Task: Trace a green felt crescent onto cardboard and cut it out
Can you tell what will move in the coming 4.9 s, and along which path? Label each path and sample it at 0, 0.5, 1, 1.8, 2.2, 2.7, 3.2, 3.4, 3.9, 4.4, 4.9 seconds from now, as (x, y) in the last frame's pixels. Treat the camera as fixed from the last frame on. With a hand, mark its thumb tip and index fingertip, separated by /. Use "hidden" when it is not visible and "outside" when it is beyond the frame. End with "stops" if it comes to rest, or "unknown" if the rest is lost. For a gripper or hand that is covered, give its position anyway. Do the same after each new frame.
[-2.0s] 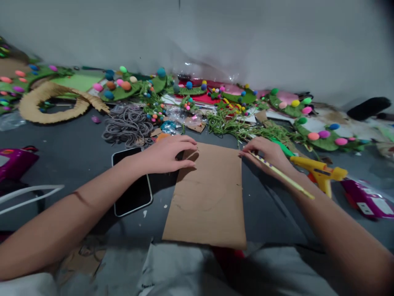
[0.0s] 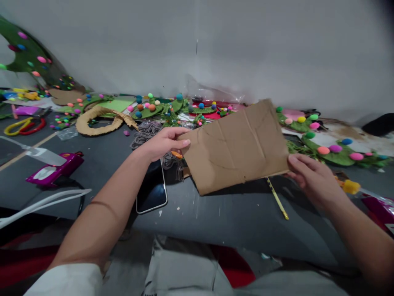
brown cardboard sheet: (235, 148) (216, 167) (239, 204) (235, 205) (235, 205) (235, 205) (235, 205) (235, 205) (234, 206) (232, 211) (223, 202)
yellow patterned pencil: (275, 193) (275, 193) (287, 176) (236, 178) (238, 177) (239, 174) (239, 177) (242, 175) (238, 161) (229, 157) (260, 165)
left hand: (194, 144)/(195, 140) (187, 149)/(186, 145) (204, 186)/(198, 184) (201, 189)/(194, 184) (202, 189)/(194, 184) (201, 189)/(194, 184) (201, 189)/(194, 184) (201, 189)/(195, 185) (200, 187)/(199, 183) (197, 182)/(198, 181) (205, 185)/(199, 177)

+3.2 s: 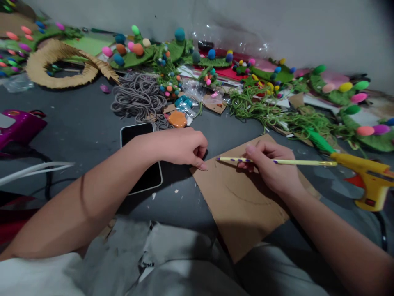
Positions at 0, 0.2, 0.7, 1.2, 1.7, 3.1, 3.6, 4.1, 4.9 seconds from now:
brown cardboard sheet: (251, 194) (251, 194) (248, 194) (245, 200) (235, 187) (233, 190) stops
yellow patterned pencil: (277, 161) (282, 159) (285, 136) (268, 128) (308, 144) (291, 137) (282, 130) (280, 131) (287, 132)
left hand: (206, 169)/(196, 163) (206, 169)/(197, 163) (203, 166)/(203, 161) (200, 161)/(202, 158) (211, 165)/(203, 154) (207, 157)/(206, 151) (207, 158)/(201, 151) (206, 157)/(210, 150) (206, 158)/(205, 151)
right hand: (243, 144)/(250, 162) (246, 141)/(250, 157) (237, 137)/(249, 150) (239, 114)/(235, 145) (282, 109)/(260, 135) (243, 131)/(251, 144) (235, 134)/(248, 146) (234, 134)/(247, 147) (240, 127)/(249, 141)

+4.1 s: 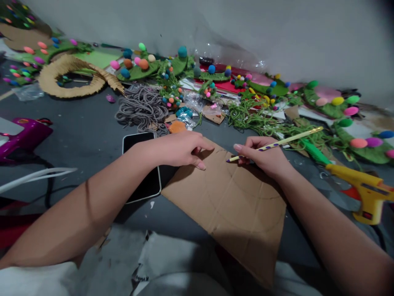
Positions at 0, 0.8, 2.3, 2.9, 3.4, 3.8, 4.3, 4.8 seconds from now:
yellow patterned pencil: (275, 145) (280, 146) (275, 146) (284, 149) (274, 145) (279, 144) (278, 145) (308, 145)
left hand: (205, 167)/(209, 159) (205, 168)/(203, 161) (205, 167)/(200, 160) (205, 167)/(204, 161) (205, 167)/(201, 160) (205, 167)/(206, 160) (205, 167)/(204, 161) (204, 167)/(207, 158)
right hand: (231, 145)/(245, 157) (237, 139)/(246, 152) (232, 149)/(245, 158) (232, 146)/(245, 155) (230, 147)/(244, 157) (235, 139)/(246, 151) (231, 144)/(244, 152) (248, 130)/(254, 141)

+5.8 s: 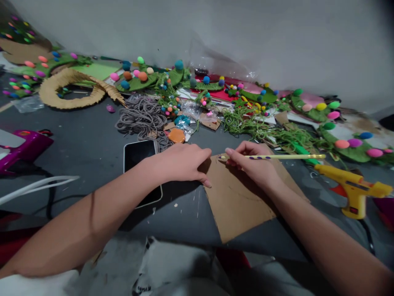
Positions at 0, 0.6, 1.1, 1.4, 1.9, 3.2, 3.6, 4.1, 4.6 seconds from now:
brown cardboard sheet: (249, 190) (248, 190) (248, 190) (248, 190) (247, 192) hidden (191, 124) stops
yellow patterned pencil: (272, 157) (269, 157) (272, 158) (273, 158) (296, 160) (270, 182) stops
right hand: (226, 146)/(234, 156) (223, 148)/(230, 158) (225, 146)/(233, 156) (224, 147)/(232, 157) (251, 141)/(247, 142) (276, 127)/(261, 124) (238, 112)/(238, 103) (256, 105)/(251, 102) unknown

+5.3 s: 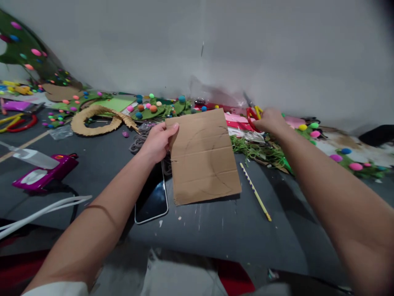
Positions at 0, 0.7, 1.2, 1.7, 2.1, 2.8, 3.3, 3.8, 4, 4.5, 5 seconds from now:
brown cardboard sheet: (203, 156) (222, 161) (243, 122) (224, 113) (192, 74) (203, 86) (207, 87) (205, 88) (202, 86) (202, 85) (202, 88)
scissors with red and yellow handles: (254, 113) (289, 144) (312, 152) (313, 148) (252, 165) (246, 170) (244, 171) stops
left hand: (181, 125)/(180, 126) (208, 147)/(205, 141) (200, 134)/(194, 135) (201, 138)/(197, 133) (181, 120)/(180, 118) (190, 124)/(187, 123) (193, 125)/(188, 124) (192, 124)/(188, 123) stops
right hand: (248, 117)/(253, 119) (252, 147)/(258, 147) (263, 149)/(267, 151) (268, 145)/(268, 154) (235, 170)/(252, 178) (232, 176)/(250, 184) (231, 179)/(250, 186) (231, 178)/(250, 186) (231, 179)/(251, 186) (232, 180)/(254, 186) (231, 181)/(256, 189)

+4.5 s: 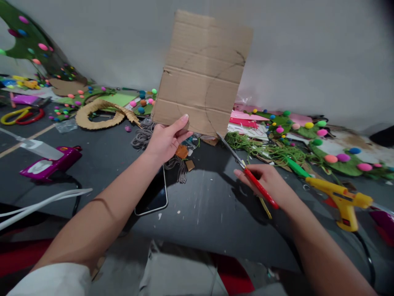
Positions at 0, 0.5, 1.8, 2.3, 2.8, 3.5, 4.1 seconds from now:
brown cardboard sheet: (203, 76) (203, 79) (205, 81) (204, 80) (200, 88) (200, 93) (200, 92)
scissors with red and yellow handles: (244, 167) (244, 168) (241, 173) stops
left hand: (189, 116)/(185, 116) (190, 116)/(187, 117) (201, 126)/(196, 127) (200, 125)/(197, 126) stops
right hand: (231, 176)/(254, 183) (231, 177)/(256, 186) (230, 176)/(249, 190) (228, 176)/(249, 189) (226, 176)/(247, 189) (227, 174)/(244, 195) (226, 175)/(250, 189)

